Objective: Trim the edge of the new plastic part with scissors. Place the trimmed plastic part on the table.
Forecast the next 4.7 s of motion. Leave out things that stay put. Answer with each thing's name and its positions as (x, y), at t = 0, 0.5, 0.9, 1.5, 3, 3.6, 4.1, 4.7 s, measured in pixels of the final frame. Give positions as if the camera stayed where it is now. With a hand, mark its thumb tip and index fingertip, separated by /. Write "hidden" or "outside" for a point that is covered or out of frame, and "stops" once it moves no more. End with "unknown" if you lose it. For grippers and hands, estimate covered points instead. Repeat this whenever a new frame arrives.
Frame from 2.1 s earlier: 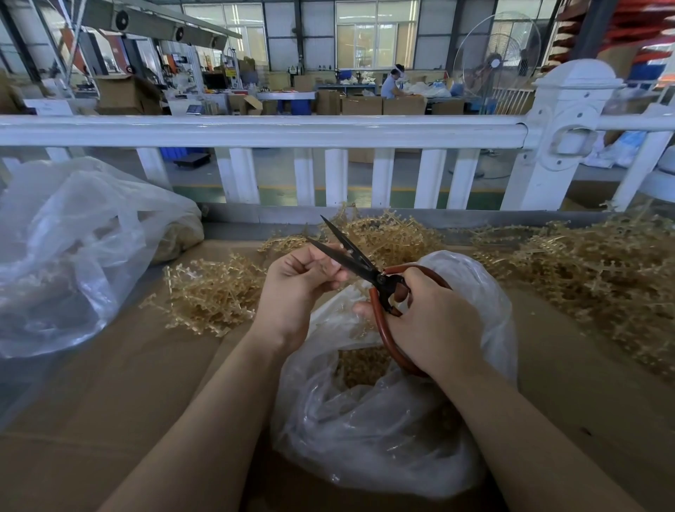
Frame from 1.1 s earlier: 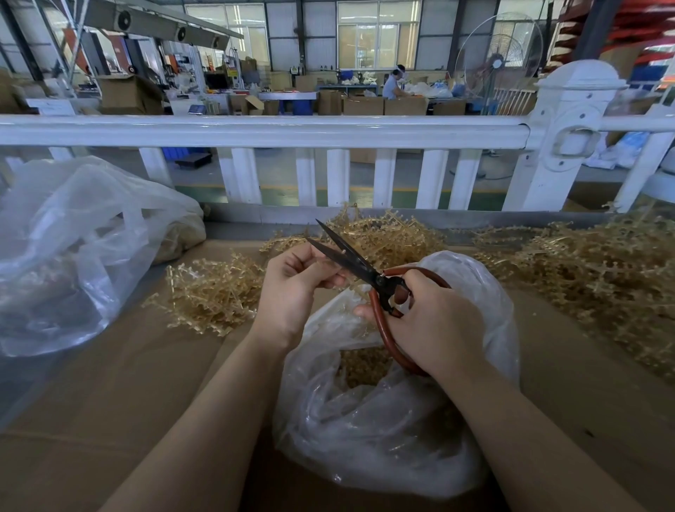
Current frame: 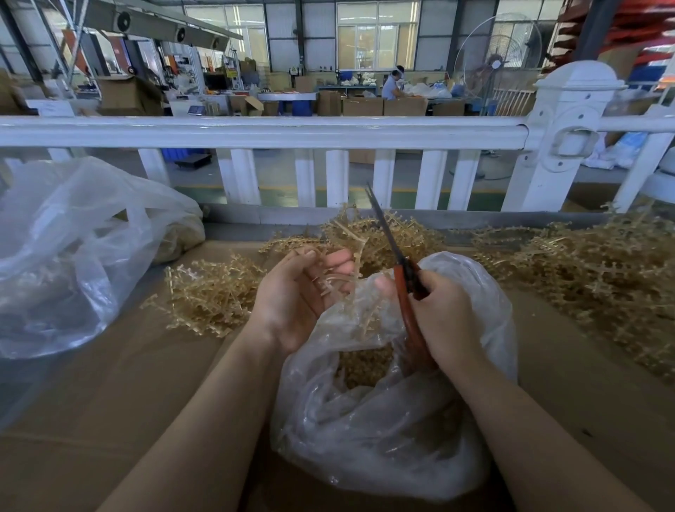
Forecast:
red-handled scissors: (406, 274) (417, 267) (423, 265) (415, 269) (402, 280) stops
amber plastic branched part: (353, 272) (352, 274) (349, 273) (236, 273) hidden hidden hidden hidden
left hand: (316, 255)/(322, 256) (319, 255)/(323, 256) (314, 252)/(332, 254) (216, 242)/(219, 239) (357, 303)/(360, 275) (357, 299)/(359, 274) (358, 291)/(342, 257) (351, 292)/(330, 278)
right hand: (383, 276)/(393, 298) (388, 277)/(390, 291) (393, 275)/(392, 290) (391, 273)/(391, 292) (393, 278)/(394, 277) (396, 277)/(396, 286) stops

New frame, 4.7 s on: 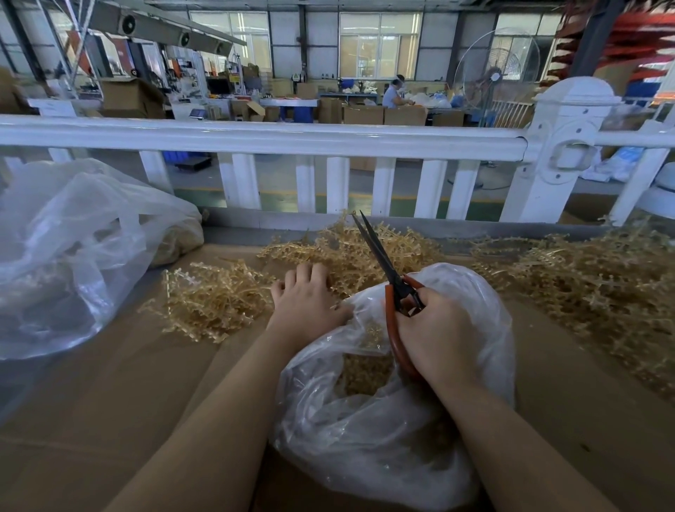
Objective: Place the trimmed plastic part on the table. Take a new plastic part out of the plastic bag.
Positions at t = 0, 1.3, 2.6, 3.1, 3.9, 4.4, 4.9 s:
red-handled scissors: (400, 288) (417, 281) (448, 254) (407, 270) (425, 263) (428, 261) (404, 282)
amber plastic branched part: (325, 269) (373, 246) (403, 260) (371, 265) (370, 259) (375, 259) (334, 259)
left hand: (349, 299)/(328, 285) (351, 244)/(339, 237) (329, 291)/(321, 290) (374, 297)/(376, 293) (392, 298)/(387, 288) (396, 291)/(392, 297) (360, 269)/(360, 269)
right hand: (392, 286)/(393, 300) (395, 275)/(398, 305) (396, 283)/(404, 260) (372, 296)/(383, 272) (392, 282)/(394, 284) (398, 272)/(402, 287) (376, 288)/(389, 296)

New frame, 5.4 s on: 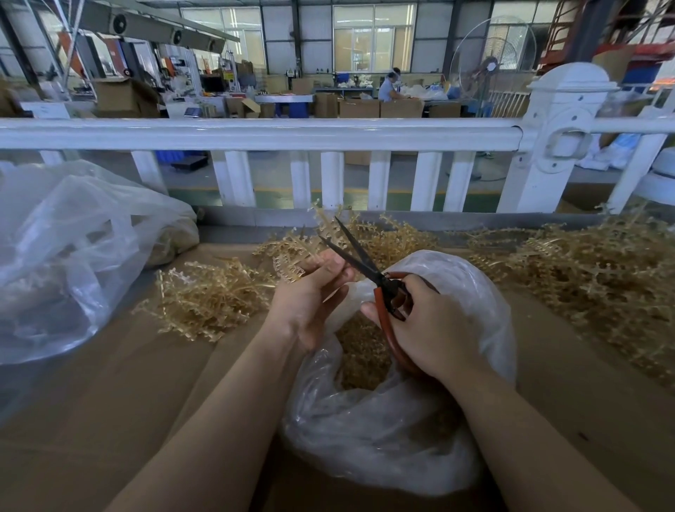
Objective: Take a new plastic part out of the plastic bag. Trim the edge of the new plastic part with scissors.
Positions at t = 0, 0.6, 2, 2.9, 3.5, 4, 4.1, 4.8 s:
red-handled scissors: (387, 287) (388, 286) (387, 287) (388, 282) (390, 281) (390, 284) (390, 284) (404, 273)
amber plastic branched part: (320, 251) (320, 249) (315, 249) (314, 247) (317, 247) (320, 250) (320, 250) (336, 257)
left hand: (343, 258)/(342, 258) (349, 264)/(349, 258) (346, 262)/(345, 254) (352, 260)/(351, 261) (356, 270)/(355, 270) (360, 272)/(356, 276) (361, 272)/(359, 274) (374, 281)/(379, 276)
right hand: (364, 302)/(381, 281) (362, 302)/(385, 287) (364, 299)/(387, 286) (363, 299)/(391, 294) (365, 297)/(395, 290) (365, 299)/(387, 291) (365, 300)/(387, 292) (376, 277)/(385, 287)

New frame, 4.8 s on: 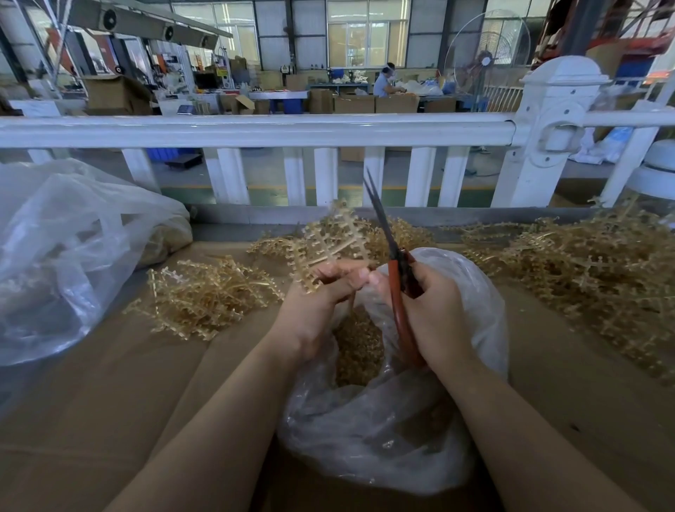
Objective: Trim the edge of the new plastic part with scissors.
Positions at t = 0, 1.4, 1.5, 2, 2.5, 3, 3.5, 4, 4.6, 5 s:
red-handled scissors: (399, 267) (389, 274) (392, 270) (388, 276) (385, 285) stops
amber plastic branched part: (330, 251) (350, 283) (352, 279) (342, 267) (334, 269) (335, 271) (335, 270) (340, 274) stops
left hand: (369, 276)/(374, 270) (375, 302)/(360, 296) (369, 298)/(368, 285) (351, 268)/(350, 271) (340, 263)/(350, 266) (339, 265)/(345, 265) (330, 256)/(334, 260) (342, 265)/(346, 263) (338, 266)/(343, 270) (340, 271)/(345, 275)
right hand: (371, 272)/(380, 281) (358, 288)/(366, 291) (363, 287)/(369, 287) (364, 289)/(385, 281) (359, 301)/(386, 285) (359, 302)/(382, 291) (358, 299)/(384, 295) (357, 299)/(391, 290) (356, 299)/(399, 307) (358, 303)/(389, 299)

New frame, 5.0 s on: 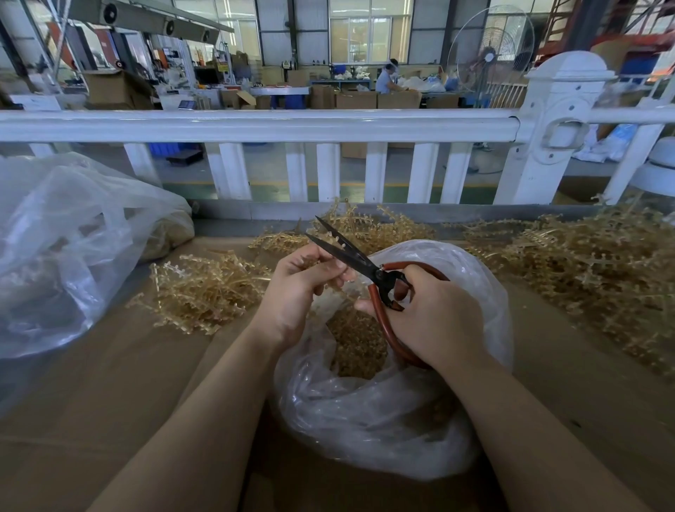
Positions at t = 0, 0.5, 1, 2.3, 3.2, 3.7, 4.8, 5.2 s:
left hand: (342, 267)/(347, 271) (341, 272)/(348, 270) (339, 275)/(346, 270) (316, 249)/(328, 252) (332, 256)/(339, 265) (329, 258)/(338, 262) (334, 261)/(344, 264) (336, 258)/(343, 260)
right hand: (359, 299)/(390, 295) (350, 308)/(374, 277) (352, 309)/(370, 280) (357, 302)/(376, 289) (357, 301)/(380, 284) (355, 301)/(378, 287) (353, 299)/(387, 293) (356, 289)/(384, 294)

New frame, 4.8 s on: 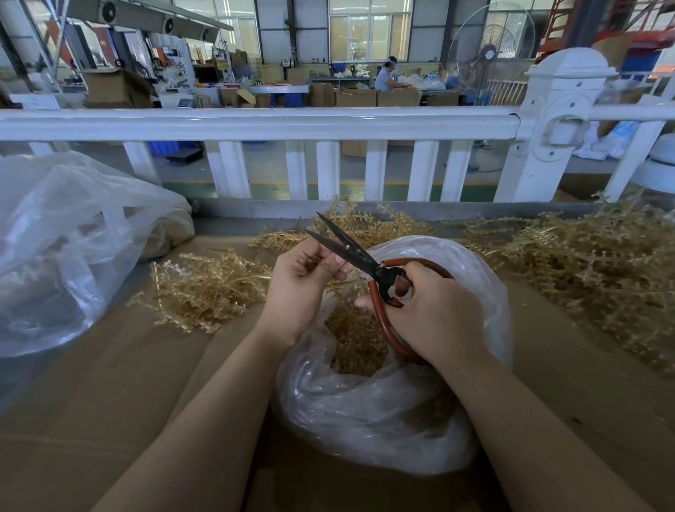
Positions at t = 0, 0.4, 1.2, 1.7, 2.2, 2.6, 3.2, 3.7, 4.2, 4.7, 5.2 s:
red-handled scissors: (384, 277) (388, 273) (433, 244) (430, 243) (393, 264) (385, 272) (385, 274) (386, 273) (399, 262) stops
amber plastic branched part: (340, 274) (346, 275) (373, 260) (368, 258) (327, 242) (320, 233) (322, 233) (329, 230) (351, 250) (350, 251) (344, 256)
left hand: (336, 258)/(346, 260) (337, 255)/(345, 256) (374, 294)/(376, 280) (383, 297)/(386, 290) (351, 255)/(349, 254) (341, 250)/(344, 252) (347, 255)/(346, 257) (349, 256)/(349, 256) (374, 283)/(373, 270) (351, 273)/(364, 268) (331, 259)/(372, 264)
right hand: (355, 296)/(389, 290) (358, 286)/(386, 290) (395, 259)/(394, 278) (391, 257)/(391, 277) (366, 277)/(379, 281) (359, 286)/(380, 269) (362, 289)/(390, 288) (358, 287)/(380, 280) (372, 270)/(375, 278) (372, 280)/(375, 290) (373, 279)/(376, 286)

